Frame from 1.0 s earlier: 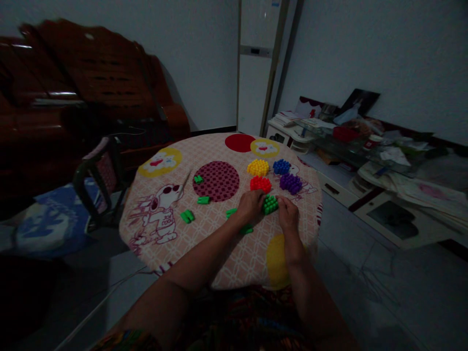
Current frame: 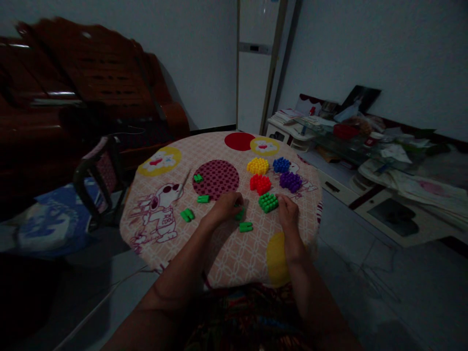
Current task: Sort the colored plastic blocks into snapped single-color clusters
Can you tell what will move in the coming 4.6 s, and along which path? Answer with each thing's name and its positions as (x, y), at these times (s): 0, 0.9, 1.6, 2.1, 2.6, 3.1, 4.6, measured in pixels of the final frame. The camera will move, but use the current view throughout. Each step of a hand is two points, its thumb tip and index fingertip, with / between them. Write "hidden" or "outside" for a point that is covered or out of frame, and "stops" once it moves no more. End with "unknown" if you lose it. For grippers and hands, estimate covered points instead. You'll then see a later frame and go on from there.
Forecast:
green plastic block: (240, 214) hidden (274, 214) (275, 211) (274, 209) (274, 209) hidden
green plastic block: (198, 177) (198, 177) (198, 177) (198, 177) (198, 177) hidden (259, 199)
left hand: (237, 208)/(241, 205) (279, 204)/(282, 200) (261, 202)/(259, 200) (276, 216)/(269, 216) (268, 209)/(261, 211) (207, 177)/(202, 172) (259, 208)/(260, 200)

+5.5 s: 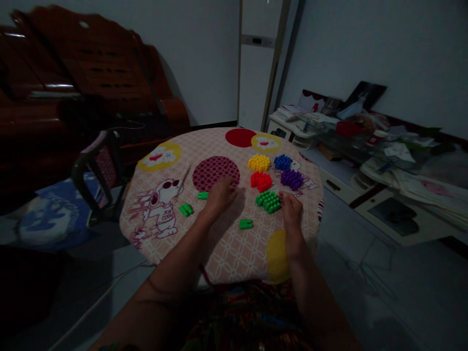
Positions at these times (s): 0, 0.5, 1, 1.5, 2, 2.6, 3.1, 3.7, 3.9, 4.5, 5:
green plastic block: (203, 196) (231, 202) (262, 209) (264, 205) hidden hidden hidden hidden hidden hidden hidden
green plastic block: (246, 224) (246, 224) (246, 224) (246, 224) (248, 225) (257, 201) (258, 204) hidden hidden hidden hidden
green plastic block: (186, 210) (186, 210) (186, 210) (186, 210) (186, 210) (186, 210) (186, 210) (194, 212) (197, 212) (223, 200) (235, 212)
left hand: (235, 192)/(236, 183) (216, 195)/(215, 193) (258, 210)/(265, 209) (260, 205)/(265, 204) (246, 232)/(246, 224) (255, 209)/(255, 203) (252, 210)/(251, 201) (193, 211)/(188, 208) (196, 212)/(198, 208) (223, 206)/(226, 197) (230, 215)/(230, 214)

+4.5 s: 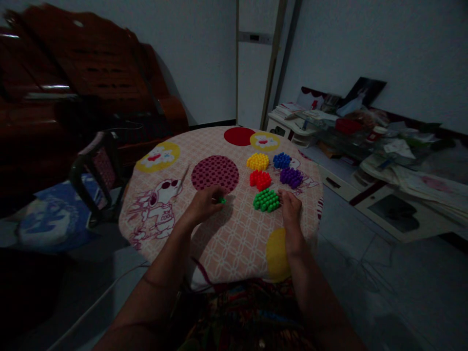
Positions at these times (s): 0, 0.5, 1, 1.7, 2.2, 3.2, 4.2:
green plastic block: (221, 200) (233, 212) (233, 213) (261, 208) (262, 207) hidden hidden
cluster of green blocks: (267, 201) (267, 201) (267, 201) (267, 201) (267, 201) (266, 191) (206, 177)
cluster of red blocks: (260, 179) (260, 179) (260, 179) (260, 179) (260, 179) (260, 179) (222, 164)
cluster of purple blocks: (291, 177) (291, 177) (291, 177) (291, 177) (291, 177) (290, 177) (230, 196)
left hand: (222, 205)/(225, 196) (229, 214)/(229, 214) (230, 218)/(234, 212) (263, 214)/(264, 208) (263, 214)/(261, 207) (277, 207)/(279, 203) (205, 167)/(200, 159)
right hand: (284, 193)/(277, 195) (284, 192)/(277, 193) (284, 192)/(277, 192) (284, 193)/(277, 194) (284, 193)/(277, 193) (300, 170)/(299, 170) unknown

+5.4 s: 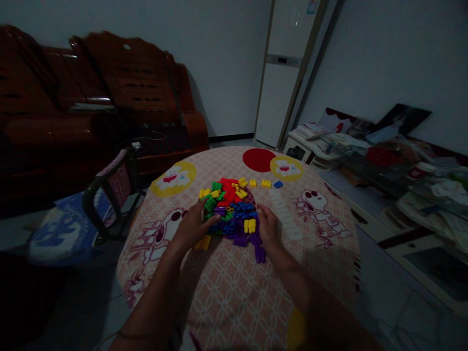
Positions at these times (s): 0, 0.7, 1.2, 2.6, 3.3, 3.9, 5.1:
pile of mixed-color blocks: hidden (229, 212) (226, 210) (227, 208) (228, 200) (220, 197) (224, 191)
left hand: (218, 214)/(208, 198) (246, 216)/(251, 196) (227, 262)/(228, 229) (216, 293)/(228, 278) (230, 249)/(226, 223) (229, 213)/(226, 195) (251, 189)/(254, 187)
right hand: (261, 210)/(257, 205) (278, 181)/(280, 176) (235, 179)/(235, 177) (239, 247)/(232, 246) (267, 199)/(268, 191) (252, 186)/(248, 184) (296, 194)/(294, 190)

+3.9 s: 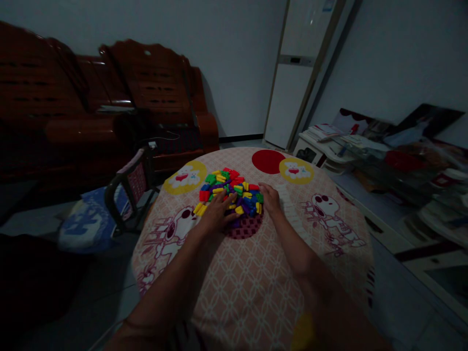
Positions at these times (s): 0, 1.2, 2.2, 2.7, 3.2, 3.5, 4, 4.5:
blue plastic block: hidden (304, 194) (317, 196) stops
blue plastic block: hidden hidden hidden (280, 187) (327, 194) (320, 195) stops
left hand: (236, 213)/(235, 195) (260, 190)/(262, 188) (253, 199)/(255, 197) (266, 195)/(266, 191) (252, 190)/(252, 187) (248, 186)/(247, 183) (225, 180)/(225, 178) (228, 188)/(230, 186)
right hand: (260, 187)/(256, 185) (305, 197)/(304, 192) (277, 193)/(274, 194) (284, 189)/(283, 190) (330, 197)/(329, 197) (326, 196)/(324, 197) (276, 191)/(272, 189) (253, 205)/(248, 202)

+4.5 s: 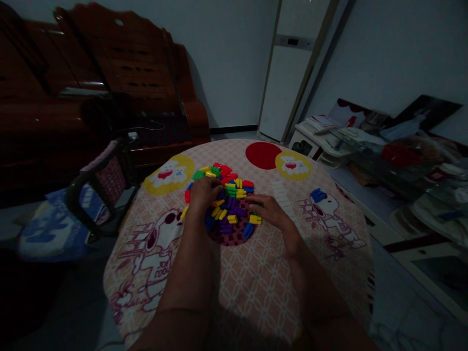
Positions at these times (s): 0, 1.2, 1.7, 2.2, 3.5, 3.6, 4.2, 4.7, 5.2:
blue plastic block: hidden (222, 213) (224, 209) (339, 193) (323, 199) stops
blue plastic block: hidden hidden hidden hidden (223, 210) (223, 210) hidden hidden (260, 194)
left hand: (220, 187)/(222, 184) (206, 179)/(208, 177) (209, 178)/(210, 175) (213, 178)/(213, 176) (210, 179)/(211, 177) (204, 180)/(205, 176) (227, 200)/(230, 198) (241, 197)/(241, 195) (254, 191)/(254, 189)
right hand: (248, 207)/(242, 202) (219, 225)/(220, 223) (222, 210)/(223, 210) (335, 194)/(338, 197) (335, 198)/(334, 189) (327, 192)/(324, 184) (265, 200)/(262, 200) (265, 200)/(263, 200) (263, 195)/(262, 197)

